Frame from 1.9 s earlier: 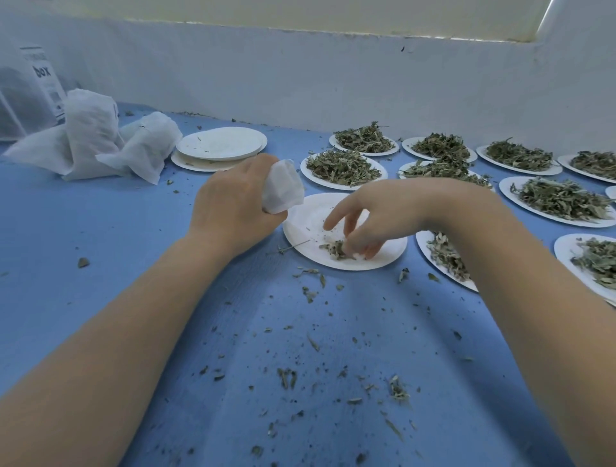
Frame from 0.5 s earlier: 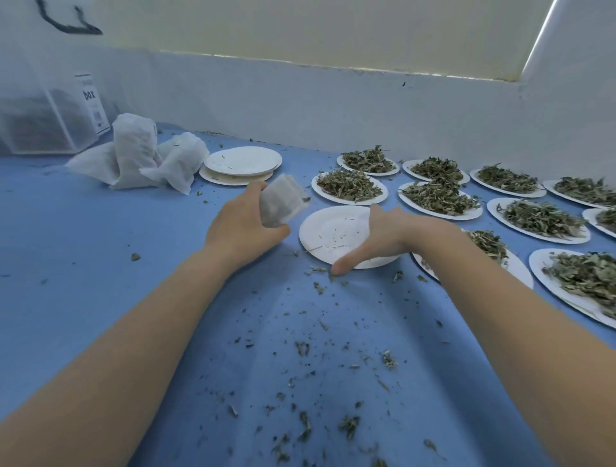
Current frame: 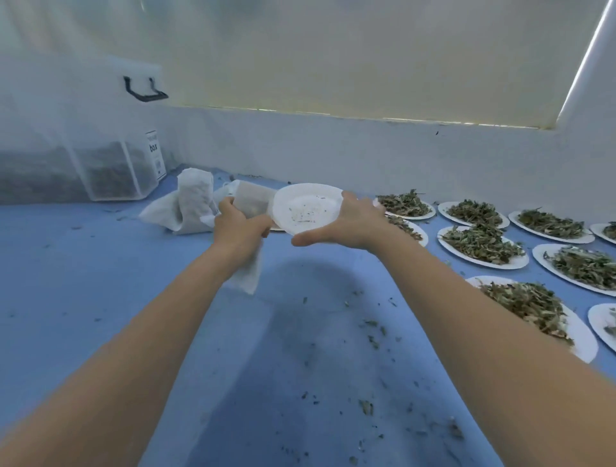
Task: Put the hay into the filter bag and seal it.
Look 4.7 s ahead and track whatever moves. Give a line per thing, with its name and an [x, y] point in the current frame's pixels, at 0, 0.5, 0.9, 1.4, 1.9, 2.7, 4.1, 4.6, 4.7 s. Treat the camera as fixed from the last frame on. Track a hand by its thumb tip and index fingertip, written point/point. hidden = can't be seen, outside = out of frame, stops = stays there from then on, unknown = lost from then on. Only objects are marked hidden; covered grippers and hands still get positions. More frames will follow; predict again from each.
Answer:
white filter bag: [247, 229] [234, 202] stops
white paper plate: [313, 210] [284, 203] stops
white filter bag: hidden hidden hidden outside outside outside [397, 310] [345, 303] [337, 301]
left hand: [263, 223]/[241, 203] [235, 204]/[214, 190] [248, 206]/[227, 186] [423, 386]/[416, 330] unknown
right hand: [289, 241]/[325, 199] [268, 208]/[305, 193] [254, 222]/[271, 189] [391, 450]/[407, 305] unknown

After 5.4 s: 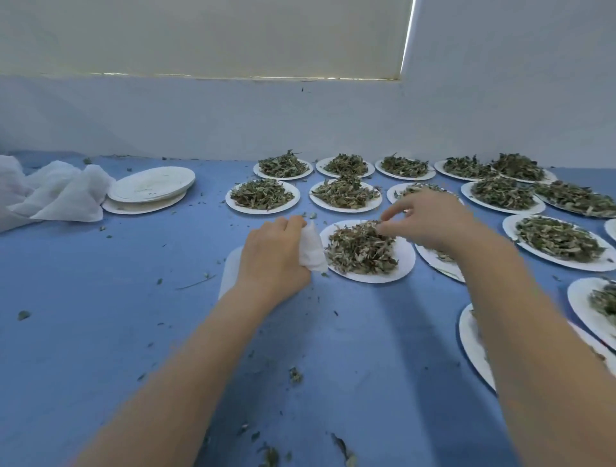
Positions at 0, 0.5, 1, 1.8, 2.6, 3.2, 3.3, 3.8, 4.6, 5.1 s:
white filter bag: [271, 258] [278, 260] [283, 251] [289, 251] [284, 249] [284, 251] [283, 252] [297, 253] stops
portion of dried hay: [361, 248] [359, 244] [360, 244] [354, 249] [355, 243] [354, 236] [354, 236] [359, 262] [359, 247] [355, 253]
left hand: [302, 257]/[303, 217] [316, 264]/[316, 220] [320, 257]/[327, 218] [331, 252]/[326, 218] [321, 242]/[317, 213] [329, 249]/[321, 219] [328, 249]/[321, 218] [341, 257]/[338, 219] [350, 251]/[344, 214] [338, 244]/[336, 211]
right hand: [375, 226]/[377, 224] [361, 258]/[378, 240] [387, 232]/[375, 224] [341, 234]/[352, 214] [338, 258]/[349, 236] [370, 229]/[363, 223] [368, 229]/[360, 223] [345, 243]/[338, 230] [341, 233]/[343, 210] [350, 235]/[332, 232]

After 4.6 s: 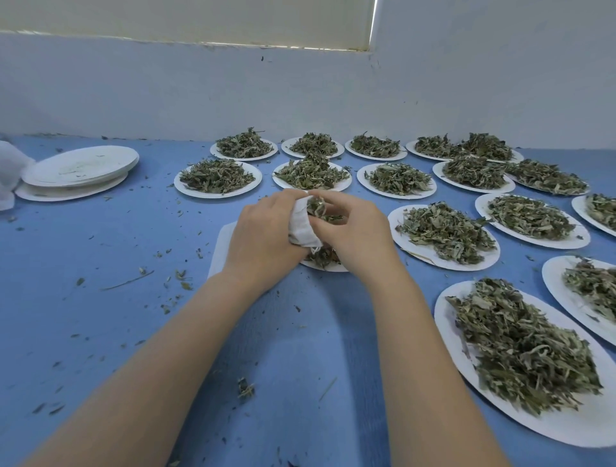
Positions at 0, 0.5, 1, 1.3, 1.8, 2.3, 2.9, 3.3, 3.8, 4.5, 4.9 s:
white filter bag: [265, 238] [261, 237] [262, 233] [263, 230] [258, 222] [265, 217] [255, 227] [280, 221] [279, 223] [252, 221] [251, 212]
portion of dried hay: [322, 231] [316, 238] [319, 252] [322, 249] [320, 241] [324, 224] [327, 220] [325, 241] [322, 245] [329, 220] [337, 219]
left hand: [313, 236]/[305, 194] [300, 229]/[297, 191] [307, 220]/[299, 203] [310, 227]/[301, 194] [291, 229]/[290, 180] [278, 230]/[279, 193] [289, 231]/[296, 192] [322, 225]/[315, 196] [316, 224]/[316, 206] [282, 210]/[276, 196] [278, 204]/[273, 183]
right hand: [301, 215]/[303, 189] [310, 217]/[288, 213] [306, 216]/[301, 228] [304, 222]/[292, 216] [320, 204]/[318, 196] [301, 245]/[311, 232] [326, 212]/[322, 214] [323, 216]/[313, 210] [312, 203]/[303, 213] [308, 230]/[310, 223] [264, 250]/[274, 237]

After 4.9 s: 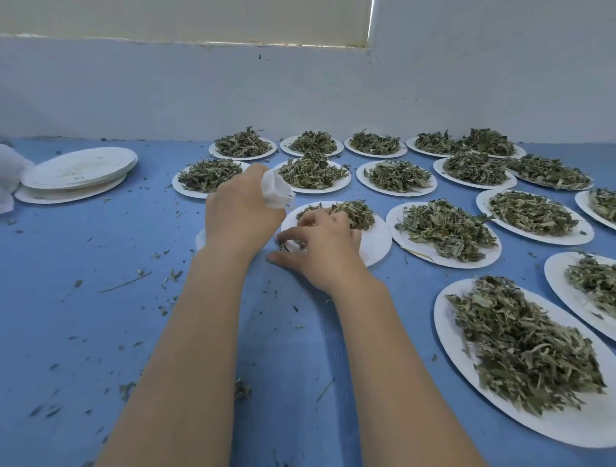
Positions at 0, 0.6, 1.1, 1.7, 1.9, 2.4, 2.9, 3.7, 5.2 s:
white filter bag: [248, 212] [244, 217] [242, 224] [248, 232] [251, 237] [271, 227] [266, 202] [277, 211] [286, 203]
portion of dried hay: [335, 218] [323, 217] [327, 215] [327, 213] [323, 217] [330, 223] [332, 215] [333, 214] [322, 227]
left hand: [275, 203]/[271, 182] [272, 208]/[266, 194] [272, 215]/[266, 197] [283, 221]/[282, 201] [292, 226]/[289, 204] [313, 216]/[310, 198] [309, 210]/[294, 183] [316, 211]/[309, 170] [298, 218]/[299, 179]
right hand: [262, 250]/[272, 237] [303, 215]/[336, 216] [303, 218]/[327, 214] [331, 225]/[324, 231] [333, 211]/[329, 215] [315, 202]/[303, 213] [301, 194]/[292, 195] [300, 188]/[294, 189] [328, 187]/[319, 182]

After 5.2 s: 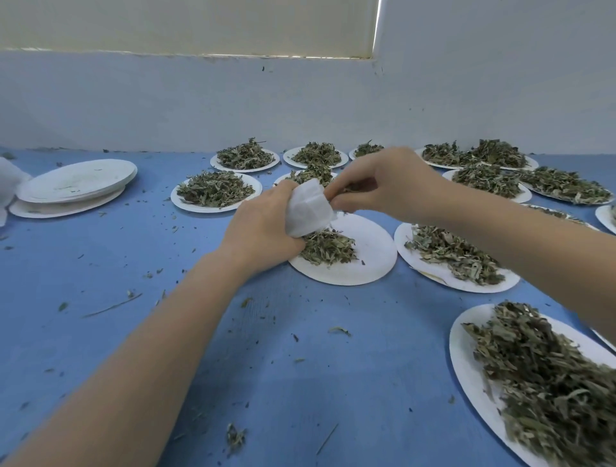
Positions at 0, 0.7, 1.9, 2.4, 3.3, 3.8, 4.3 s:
white filter bag: [287, 220] [278, 215] [278, 226] [280, 223] [261, 209] [258, 215] [263, 220]
portion of dried hay: [327, 246] [327, 246] [321, 230] [319, 241] [315, 242] [324, 245] [335, 244]
left hand: [300, 235]/[301, 194] [302, 226]/[299, 189] [294, 241]/[294, 194] [303, 236]/[301, 195] [279, 224]/[275, 195] [278, 229]/[272, 196] [277, 235]/[273, 192]
right hand: [332, 204]/[322, 199] [303, 201]/[300, 202] [321, 214]/[310, 204] [313, 219]/[289, 209] [292, 191]/[287, 187] [300, 246]/[292, 220] [309, 233]/[306, 228]

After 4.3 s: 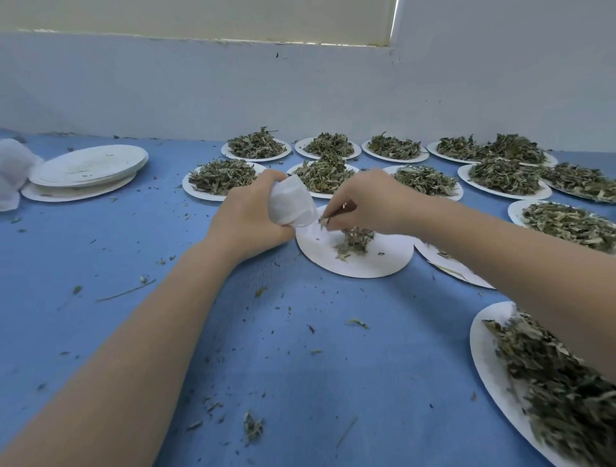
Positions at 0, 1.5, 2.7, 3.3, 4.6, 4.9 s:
white filter bag: [277, 209] [289, 203] [294, 210] [289, 205] [49, 173] outside
white paper plate: [354, 241] [354, 241] [354, 241] [354, 241] [185, 193] [83, 164]
left hand: [291, 224]/[288, 181] [310, 211]/[300, 174] [321, 214]/[303, 184] [325, 211]/[303, 188] [98, 168]/[44, 150] outside
right hand: [324, 223]/[320, 218] [362, 228]/[338, 231] [312, 192]/[302, 194] [308, 191]/[311, 213] [148, 232]/[212, 157] [47, 195]/[119, 149]

